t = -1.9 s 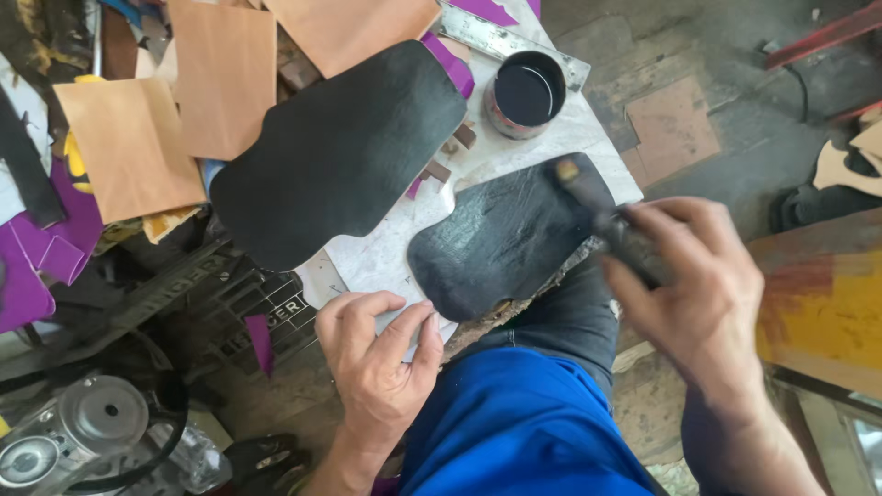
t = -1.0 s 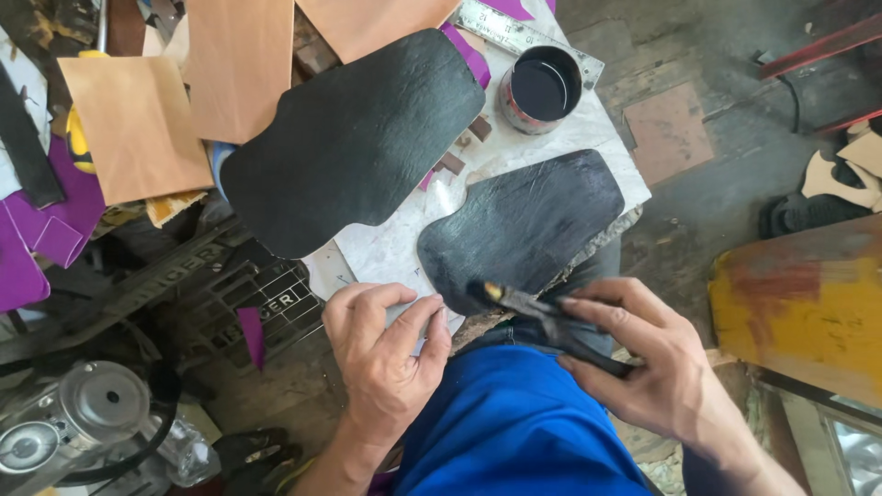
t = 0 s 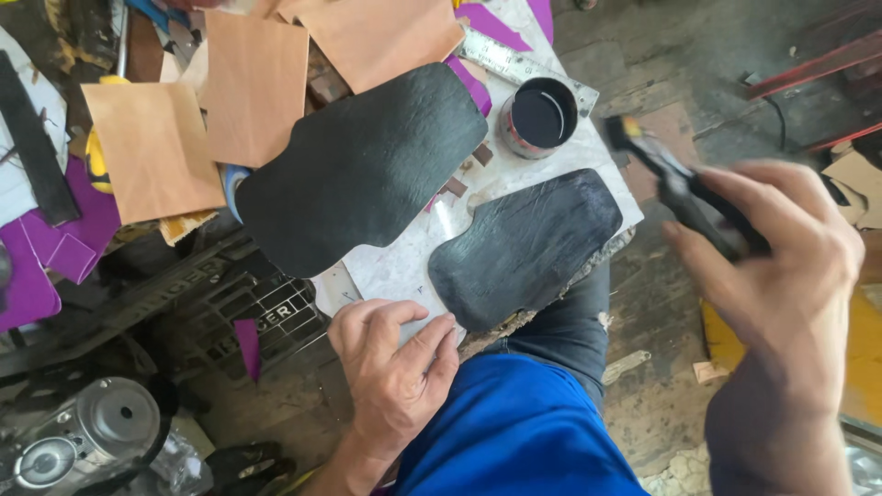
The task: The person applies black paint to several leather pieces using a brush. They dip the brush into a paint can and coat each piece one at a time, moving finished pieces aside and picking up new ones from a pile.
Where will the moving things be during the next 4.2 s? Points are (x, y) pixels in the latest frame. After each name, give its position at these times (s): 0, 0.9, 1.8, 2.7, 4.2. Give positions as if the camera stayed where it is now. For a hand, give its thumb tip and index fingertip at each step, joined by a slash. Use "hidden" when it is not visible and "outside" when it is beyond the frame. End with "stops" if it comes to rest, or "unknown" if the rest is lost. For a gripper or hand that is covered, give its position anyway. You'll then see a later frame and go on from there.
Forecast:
black pliers-like brush with sponge tip: (682, 193) (654, 195) (533, 302) (524, 256) (674, 228)
left hand: (455, 321)/(454, 320) (433, 320)/(434, 320) (416, 322)/(422, 317) (419, 320)/(423, 316) (431, 320)/(431, 315)
right hand: (669, 225)/(703, 171) (649, 239)/(660, 178) (555, 334)/(535, 284) (539, 287)/(531, 239) (656, 258)/(685, 210)

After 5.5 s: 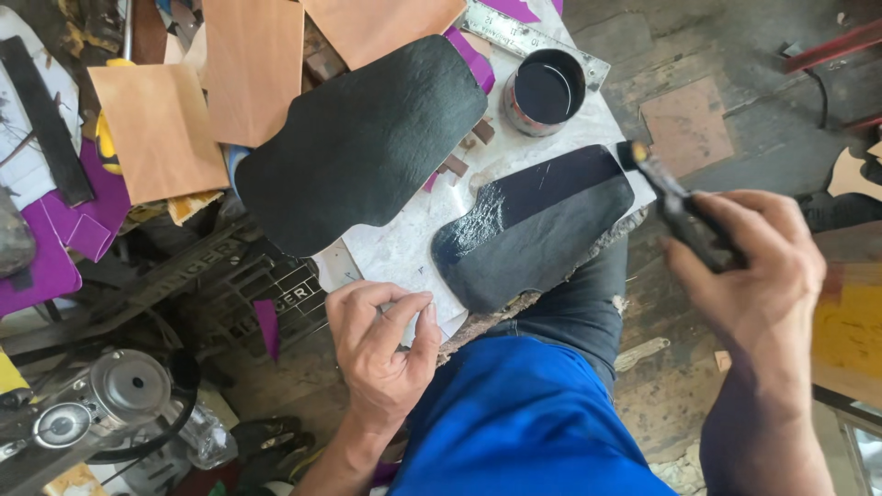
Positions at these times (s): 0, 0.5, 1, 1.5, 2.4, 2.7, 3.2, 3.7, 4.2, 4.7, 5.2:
black pliers-like brush with sponge tip: (682, 209) (682, 198) (526, 304) (553, 286) (532, 305) (553, 269) (609, 275) (536, 334) (540, 339) (642, 308) (548, 326)
right hand: (668, 244)/(703, 198) (674, 232)/(705, 188) (531, 333)/(537, 286) (559, 315)/(570, 269) (535, 334)/(549, 280) (566, 298)/(577, 251) (603, 311)/(628, 258) (547, 368)/(549, 315) (547, 382)/(551, 323) (637, 339)/(660, 297) (552, 358)/(558, 304)

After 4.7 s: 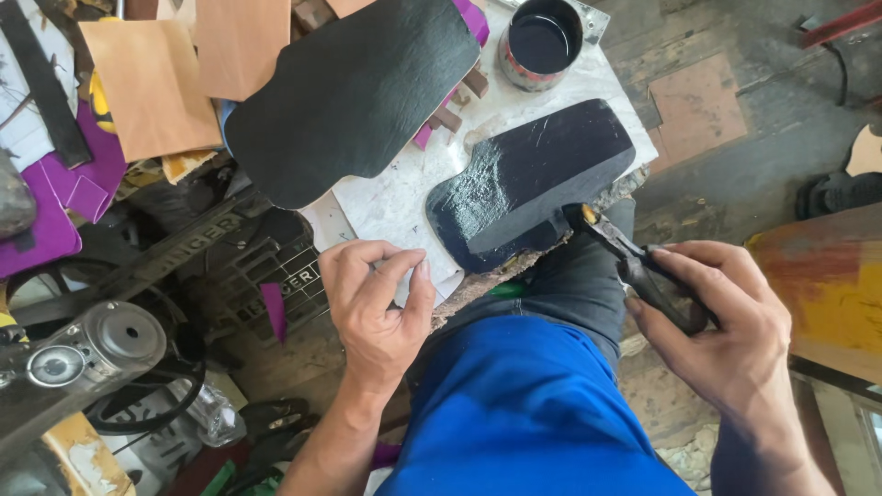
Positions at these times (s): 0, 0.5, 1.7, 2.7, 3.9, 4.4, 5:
black pliers-like brush with sponge tip: (639, 267) (541, 285) (659, 228) (695, 203) (649, 217) (598, 235) (591, 224)
right hand: (635, 300)/(658, 255) (545, 316)/(552, 262) (654, 264)/(683, 211) (686, 236)/(717, 187) (644, 249)/(668, 198) (595, 266)/(616, 216) (595, 257)/(613, 203)

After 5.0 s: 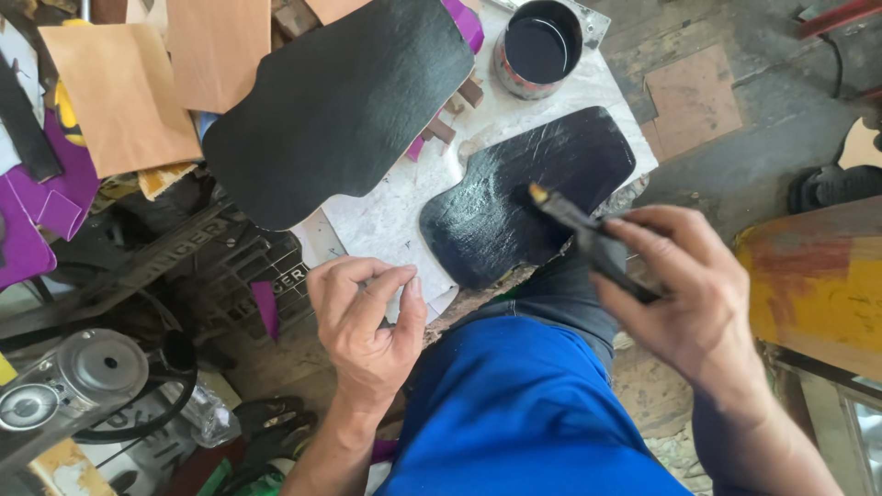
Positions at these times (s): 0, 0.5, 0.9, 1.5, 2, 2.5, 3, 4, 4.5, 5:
black pliers-like brush with sponge tip: (590, 240) (675, 201) (501, 269) (659, 190) (513, 233) (611, 183) (752, 133) (760, 56) (755, 67) (756, 69)
black leather piece: (526, 196) (526, 196) (526, 196) (526, 196) (526, 196) (526, 196) (526, 196) (526, 196) (528, 199) (508, 229)
left hand: (413, 274)/(415, 271) (415, 276)/(414, 272) (411, 277)/(412, 272) (411, 274)/(413, 271) (410, 278)/(411, 273) (411, 274)/(413, 271) (415, 282)/(412, 273) (473, 305)/(409, 251) (522, 296)/(492, 173) (510, 315)/(479, 190)
right hand: (594, 273)/(613, 218) (665, 234)/(699, 188) (511, 290)/(517, 245) (659, 226)/(686, 177) (525, 259)/(535, 213) (615, 218)/(639, 168) (735, 181)/(789, 133) (740, 104)/(735, 81) (729, 109)/(745, 73) (726, 115)/(739, 78)

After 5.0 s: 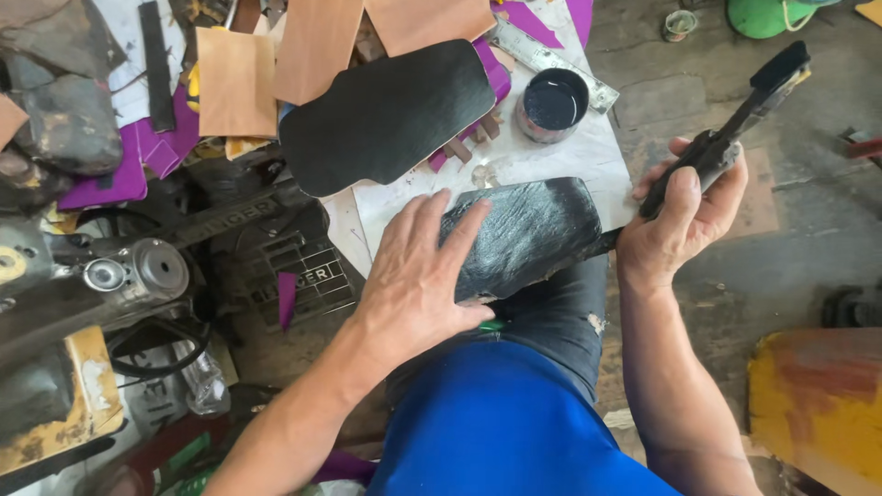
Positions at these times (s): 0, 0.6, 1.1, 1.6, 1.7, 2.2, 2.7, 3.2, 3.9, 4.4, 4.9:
black pliers-like brush with sponge tip: (719, 142) (712, 143) (707, 150) (703, 138) (702, 135) (705, 135) (706, 140) (686, 117) (599, 112) (634, 113) (509, 256)
black leather piece: (503, 241) (504, 236) (492, 266) outside outside (131, 66) stops
black leather piece: (386, 117) (386, 117) (386, 117) (386, 117) (386, 117) (386, 117) (397, 108) (466, 207) (508, 223) (514, 215) (514, 215)
left hand: (491, 318)/(482, 200) (544, 290)/(555, 176) (528, 334)/(545, 192) outside outside outside (433, 175)/(402, 54) (497, 282)/(501, 155) (500, 286)/(483, 195) (450, 288)/(431, 216) (372, 240)/(389, 213)
right hand: (691, 174)/(709, 149) (687, 171)/(712, 143) (685, 171)/(708, 145) (679, 166)/(703, 134) (677, 164)/(704, 133) (677, 165)/(705, 136) (679, 169)/(709, 138) (670, 158)/(697, 107) (612, 133)/(617, 87) (628, 143)/(643, 102) (512, 286)/(519, 242)

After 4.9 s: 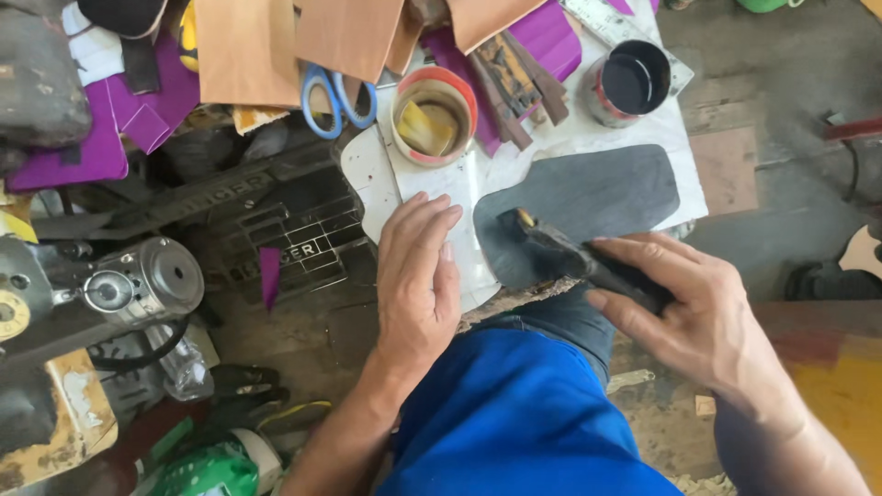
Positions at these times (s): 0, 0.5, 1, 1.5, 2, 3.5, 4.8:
black pliers-like brush with sponge tip: (586, 262) (565, 272) (560, 245) (572, 229) (604, 214) (582, 265) (711, 227)
right hand: (591, 297)/(596, 246) (568, 308)/(571, 256) (563, 279)/(569, 229) (574, 262)/(582, 216) (604, 243)/(617, 198) (584, 299)/(597, 246) (698, 253)/(722, 219)

